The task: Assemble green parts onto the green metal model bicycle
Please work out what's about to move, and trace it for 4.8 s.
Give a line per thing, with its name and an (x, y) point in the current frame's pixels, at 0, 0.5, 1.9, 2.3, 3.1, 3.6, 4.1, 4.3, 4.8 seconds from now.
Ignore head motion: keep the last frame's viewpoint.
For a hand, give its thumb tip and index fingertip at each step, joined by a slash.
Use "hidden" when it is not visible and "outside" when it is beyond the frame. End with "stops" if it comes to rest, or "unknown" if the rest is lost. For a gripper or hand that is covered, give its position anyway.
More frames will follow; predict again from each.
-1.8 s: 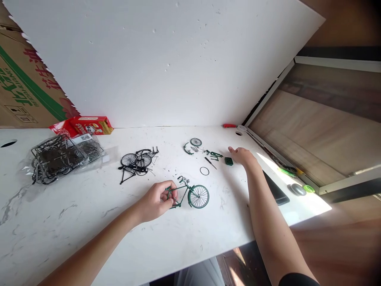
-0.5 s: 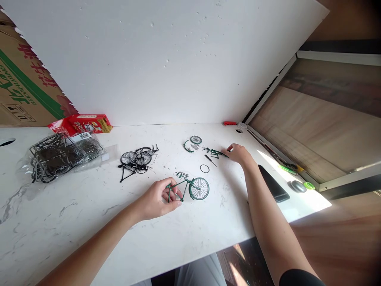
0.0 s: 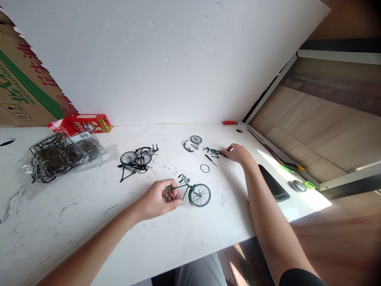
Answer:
green model bicycle frame with front wheel: (188, 191) (189, 192) (187, 192) (188, 189) (198, 190) (192, 192) (191, 192) (191, 192) (200, 190)
black spoked model wheel: (128, 158) (128, 158) (128, 158) (128, 158) (128, 158) (136, 158) (131, 158) stops
left hand: (181, 202)/(174, 198) (182, 202)/(175, 198) (181, 202)/(180, 197) (181, 197)/(176, 195) (151, 171)/(153, 158) (139, 161)/(141, 157) (122, 147)/(124, 144) (121, 148)/(123, 143) (138, 158)/(132, 144)
right hand: (221, 149)/(228, 152) (217, 154)/(219, 151) (251, 193)/(247, 192) (232, 196)/(226, 193) (215, 188)/(211, 188) (209, 187)/(205, 189) (205, 187)/(204, 190) (205, 187)/(204, 190) (214, 196)/(217, 185)

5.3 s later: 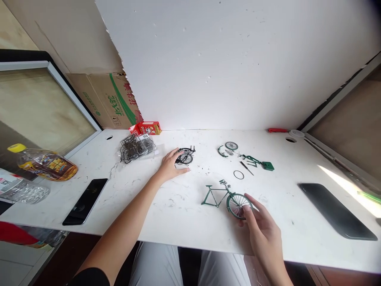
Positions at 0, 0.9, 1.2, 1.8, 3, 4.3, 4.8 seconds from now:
left hand: (188, 169)/(185, 152) (167, 146)/(171, 147) (164, 144)/(169, 147) (166, 148)/(163, 146) (168, 156)/(169, 151) (176, 159)/(177, 156) (174, 156)/(176, 154)
right hand: (244, 204)/(244, 195) (246, 204)/(245, 196) (246, 204)/(246, 197) (249, 203)/(249, 195) (250, 205)/(245, 197) stops

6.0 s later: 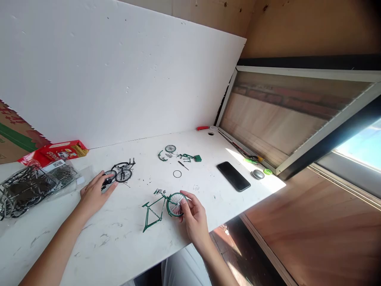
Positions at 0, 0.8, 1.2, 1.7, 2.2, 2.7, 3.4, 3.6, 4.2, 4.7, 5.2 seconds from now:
black spoked model wheel: (109, 177) (106, 182) (106, 181) (103, 178) (86, 172) (86, 172) (84, 175) (87, 175) (86, 177) (82, 175) (86, 176)
left hand: (115, 181)/(113, 176) (110, 180)/(110, 177) (112, 180)/(105, 170) (103, 181)/(103, 168) (86, 174)/(87, 167) (84, 172)/(75, 168) (77, 173)/(83, 175) (81, 173)/(86, 175) (88, 173)/(86, 176) (84, 172)/(82, 175) (89, 176)/(82, 174)

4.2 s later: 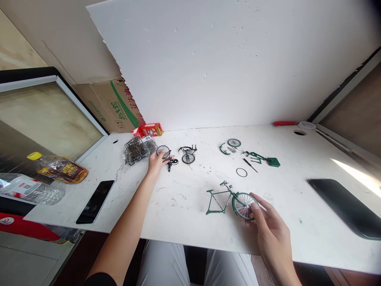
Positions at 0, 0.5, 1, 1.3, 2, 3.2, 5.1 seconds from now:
green model bicycle frame with front wheel: (230, 201) (229, 202) (229, 203) (229, 201) (189, 199) (173, 191) (171, 186)
black spoked model wheel: (163, 153) (161, 151) (163, 151) (172, 152) stops
left hand: (165, 150)/(163, 152) (163, 148)/(161, 151) (165, 152)/(161, 150) (165, 153)/(160, 147) (181, 198)/(180, 187) (170, 201)/(163, 195) (178, 209)/(172, 194)
right hand: (252, 201)/(249, 195) (251, 202)/(249, 195) (251, 204)/(248, 195) (253, 203)/(250, 194) (205, 213)/(209, 202) (191, 221)/(199, 204) (188, 225)/(196, 213)

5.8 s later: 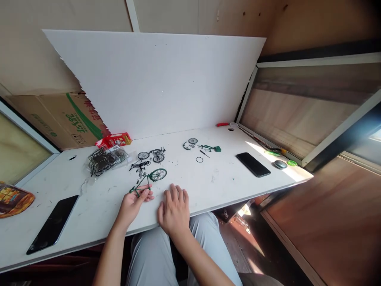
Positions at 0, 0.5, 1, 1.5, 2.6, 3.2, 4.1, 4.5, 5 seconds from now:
green model bicycle frame with front wheel: (148, 180) (149, 182) (150, 180) (152, 182) (175, 156) (168, 153) (170, 155) (171, 157) (169, 159)
clear bag of black part sprues: (101, 160) (101, 160) (101, 160) (101, 160) (101, 160) (101, 160) (99, 160) (98, 159) (83, 156)
clear labelled bag of green part sprues: (118, 156) (118, 156) (118, 156) (118, 156) (118, 156) (118, 156) (119, 151) (116, 150) (92, 150)
left hand: (150, 190)/(151, 186) (145, 188)/(150, 191) (144, 186)/(150, 190) (141, 185)/(151, 187) (172, 161)/(174, 166) (162, 153)/(164, 160) (128, 157)/(122, 149) (117, 155)/(117, 150) (78, 153)/(80, 151)
right hand: (162, 203)/(164, 195) (163, 202)/(164, 194) (162, 202)/(163, 193) (160, 203)/(162, 189) (177, 139)/(177, 145) (181, 136)/(177, 147) (172, 143)/(176, 152) (172, 143)/(175, 153) (170, 145)/(174, 154)

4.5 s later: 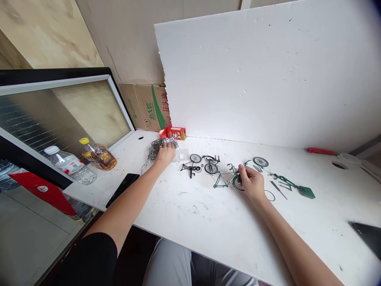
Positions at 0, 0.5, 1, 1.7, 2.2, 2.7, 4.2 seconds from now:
green model bicycle frame with front wheel: (230, 179) (228, 181) (225, 186) (225, 187) (225, 187) (223, 182) (226, 176)
clear bag of black part sprues: (157, 149) (149, 143) (142, 143) (143, 156) stops
clear labelled bag of green part sprues: (172, 145) (156, 140) (153, 140) (164, 152) stops
left hand: (173, 151)/(173, 145) (147, 141)/(148, 139) (139, 136)/(140, 140) (164, 165)/(165, 159) (163, 169)/(165, 161) (204, 189)/(204, 186) (227, 187)/(226, 186)
right hand: (239, 164)/(237, 175) (236, 167)/(234, 177) (232, 169)/(231, 179) (231, 169)/(230, 180) (230, 170)/(229, 181) (239, 167)/(232, 175) (279, 175)/(274, 173)

